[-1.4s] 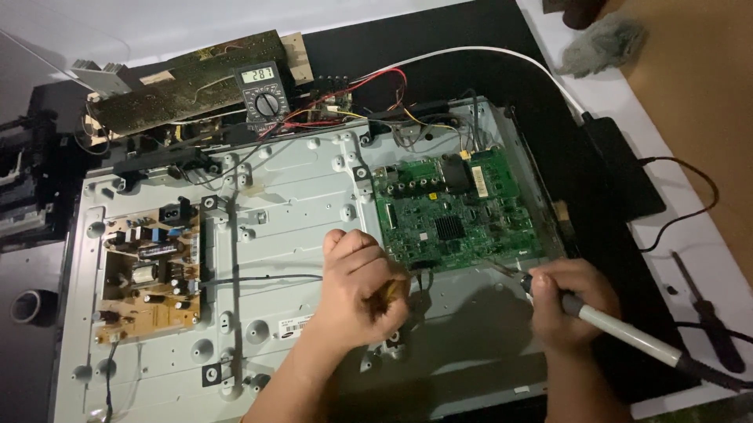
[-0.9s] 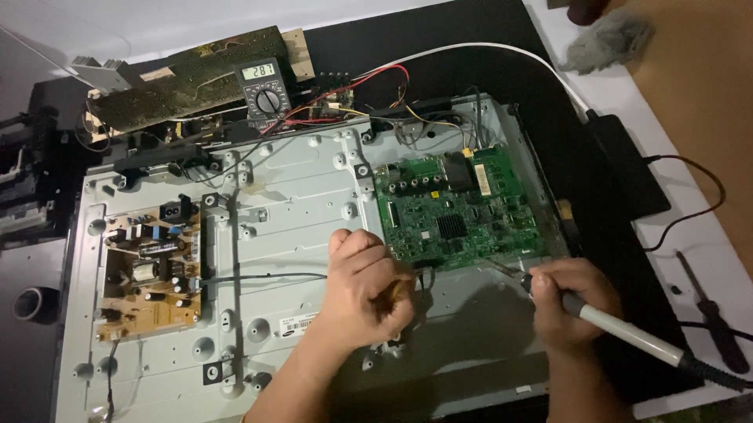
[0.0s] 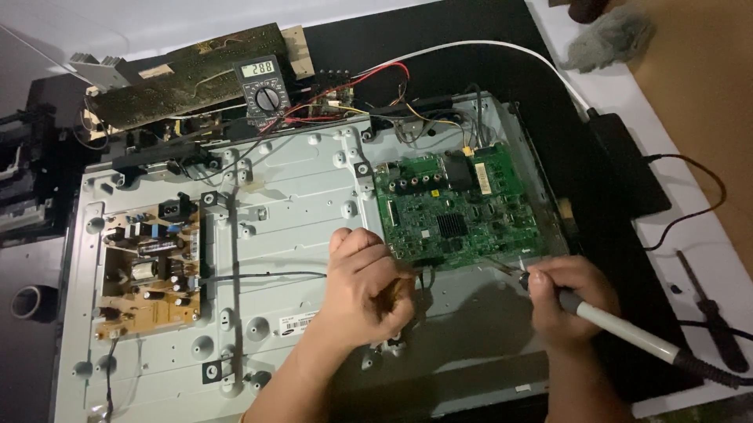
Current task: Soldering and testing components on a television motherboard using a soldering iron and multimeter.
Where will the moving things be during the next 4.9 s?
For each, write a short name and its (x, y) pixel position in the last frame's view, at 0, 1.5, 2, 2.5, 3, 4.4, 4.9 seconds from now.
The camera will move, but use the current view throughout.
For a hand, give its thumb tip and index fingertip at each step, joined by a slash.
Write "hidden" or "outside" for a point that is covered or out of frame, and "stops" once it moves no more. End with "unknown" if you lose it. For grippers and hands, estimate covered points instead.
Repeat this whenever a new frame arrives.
white and gray soldering iron: (594, 315) (591, 315) (590, 314) (591, 317) (585, 318) (583, 318) (575, 317)
yellow solder wire spool: (397, 288) (394, 288) (393, 287) (380, 286) stops
left hand: (398, 288)/(394, 293) (394, 288)/(401, 286) (392, 288)/(400, 287) (379, 281)/(390, 286) stops
right hand: (541, 276)/(542, 278) (537, 275)/(540, 280) (536, 275)/(536, 278) (538, 277)/(539, 283) (532, 279)/(533, 281) (529, 280)/(530, 285) (519, 280)/(521, 286)

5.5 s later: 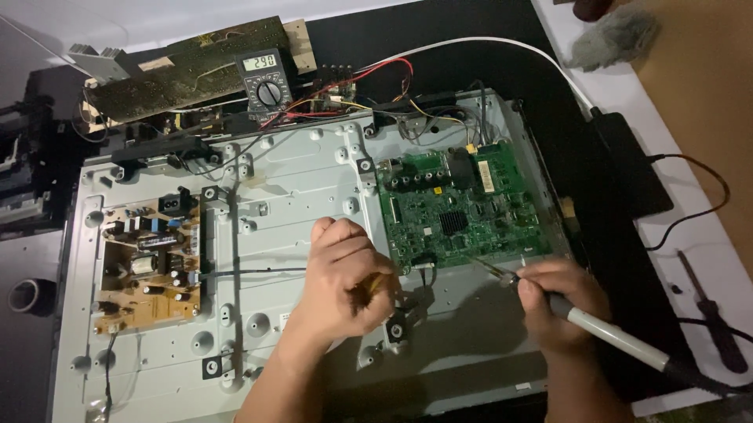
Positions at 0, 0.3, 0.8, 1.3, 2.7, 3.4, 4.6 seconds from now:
white and gray soldering iron: (581, 320) (579, 318) (575, 316) (569, 317) (562, 317) (571, 319) (564, 317)
right hand: (527, 282)/(533, 283) (523, 279)/(526, 284) (518, 281)/(522, 284) (513, 281)/(519, 286) (503, 284)/(509, 285) (516, 281)/(519, 284) (510, 280)/(513, 285)

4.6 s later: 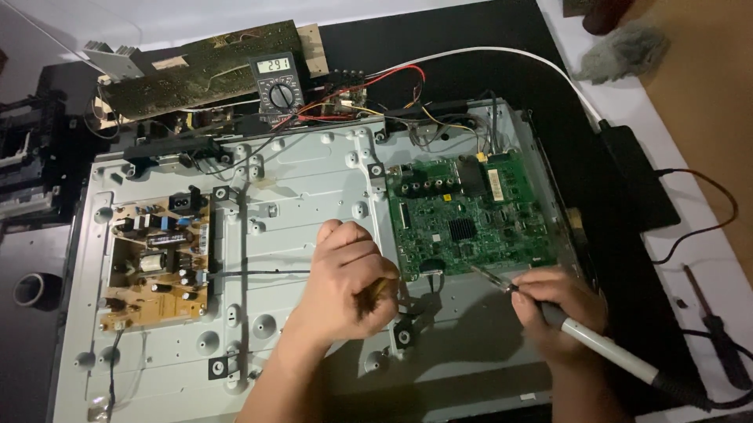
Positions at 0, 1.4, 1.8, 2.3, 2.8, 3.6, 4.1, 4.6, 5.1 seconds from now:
white and gray soldering iron: (573, 329) (560, 328) (557, 332) (546, 347) (559, 341) (545, 334) (542, 331) stops
yellow solder wire spool: (379, 288) (363, 284) (363, 285) (362, 286) (357, 281) stops
left hand: (383, 284)/(390, 285) (369, 278)/(375, 284) (364, 274)/(369, 288) (362, 283)/(371, 290) (359, 280)/(364, 289) (359, 280)/(363, 286) (362, 278)/(362, 287) (359, 280)/(366, 280) (361, 277)/(363, 280)
right hand: (519, 290)/(522, 295) (497, 301)/(508, 291) (495, 302)/(504, 299) (488, 312)/(497, 308) (497, 307)/(505, 303) (481, 312)/(493, 296) (478, 311)/(491, 295) (475, 307)/(489, 285) (477, 306)/(490, 285)

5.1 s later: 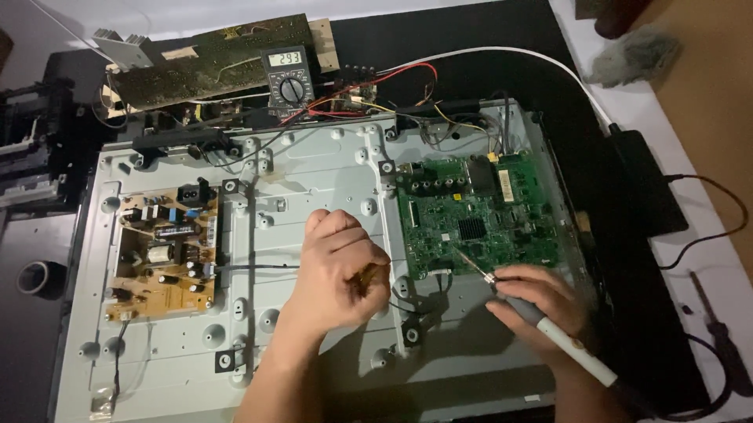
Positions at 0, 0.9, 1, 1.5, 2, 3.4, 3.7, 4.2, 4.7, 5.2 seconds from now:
white and gray soldering iron: (548, 328) (550, 329) (547, 328) (544, 330) (528, 343) (516, 382) outside outside (495, 401) (512, 398)
yellow solder wire spool: (369, 275) (369, 278) (368, 278) (368, 277) (368, 278) (318, 339) outside outside outside outside
left hand: (373, 275)/(374, 277) (371, 269)/(375, 277) (367, 267)/(369, 277) (372, 272)/(373, 277) (374, 270)/(368, 280) (320, 322)/(328, 326) (342, 418)/outside outside outside (279, 421)/(285, 410)
right hand: (485, 307)/(499, 286) (488, 304)/(501, 285) (486, 306)/(499, 286) (482, 307)/(499, 289) (479, 314)/(483, 304) (468, 351)/(474, 334) (482, 381)/(483, 376) (412, 384)/(414, 385) (460, 338)/(452, 329) (477, 336)/(475, 325)

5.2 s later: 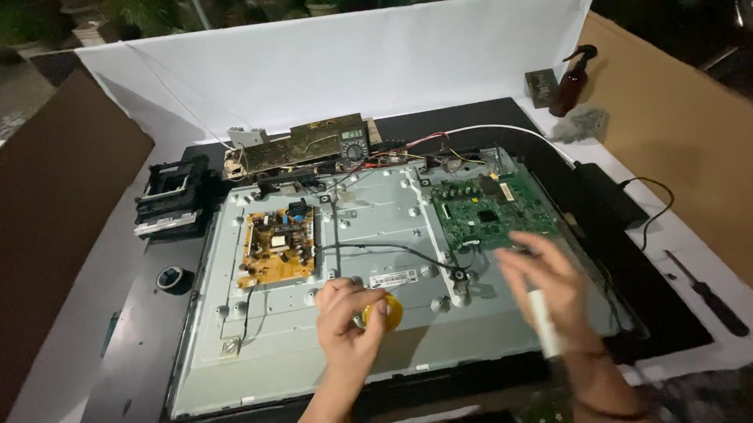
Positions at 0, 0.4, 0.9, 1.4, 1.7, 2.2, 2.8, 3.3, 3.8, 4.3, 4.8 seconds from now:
white and gray soldering iron: (538, 303) (472, 319) (495, 305) (634, 218) (590, 201) (557, 197) (539, 202) (533, 215) (530, 215) (529, 217) (531, 229)
yellow solder wire spool: (384, 311) (396, 324) (373, 329) (379, 230) (404, 209) (404, 211) hidden hidden hidden hidden hidden
left hand: (385, 301)/(386, 300) (406, 311)/(405, 315) (377, 318)/(381, 315) (387, 218)/(387, 218) (412, 199)/(415, 199) (410, 204)/(411, 204) (417, 210)/(419, 213) (417, 217)/(420, 218) (416, 222)/(421, 221) (418, 225)/(419, 230) (423, 226)/(419, 232)
right hand: (505, 269)/(502, 252) (453, 285)/(444, 279) (485, 275)/(473, 279) (596, 184)/(591, 180) (550, 186)/(544, 189) (509, 199)/(512, 195) (499, 203)/(501, 199) (494, 210)/(497, 206) (492, 211)/(493, 208) (490, 214)/(492, 211) (494, 225)/(496, 218)

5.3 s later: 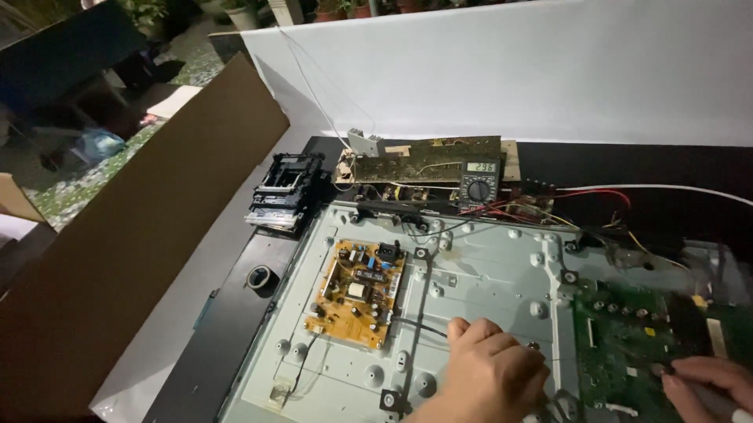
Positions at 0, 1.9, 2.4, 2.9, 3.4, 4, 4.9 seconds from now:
white and gray soldering iron: (727, 405) hidden outside outside outside outside outside
left hand: (536, 358)/(531, 371) (557, 362)/(549, 364) (522, 361)/(536, 369) (523, 336)/(531, 341) (526, 335)/(529, 338) (527, 337)/(533, 342) (530, 335)/(529, 335)
right hand: (661, 380)/(672, 356) (678, 372)/(709, 350) (697, 377)/(713, 376) (672, 384)/(687, 381) (660, 382)/(674, 370) (648, 386)/(663, 374) (653, 381)/(670, 367)

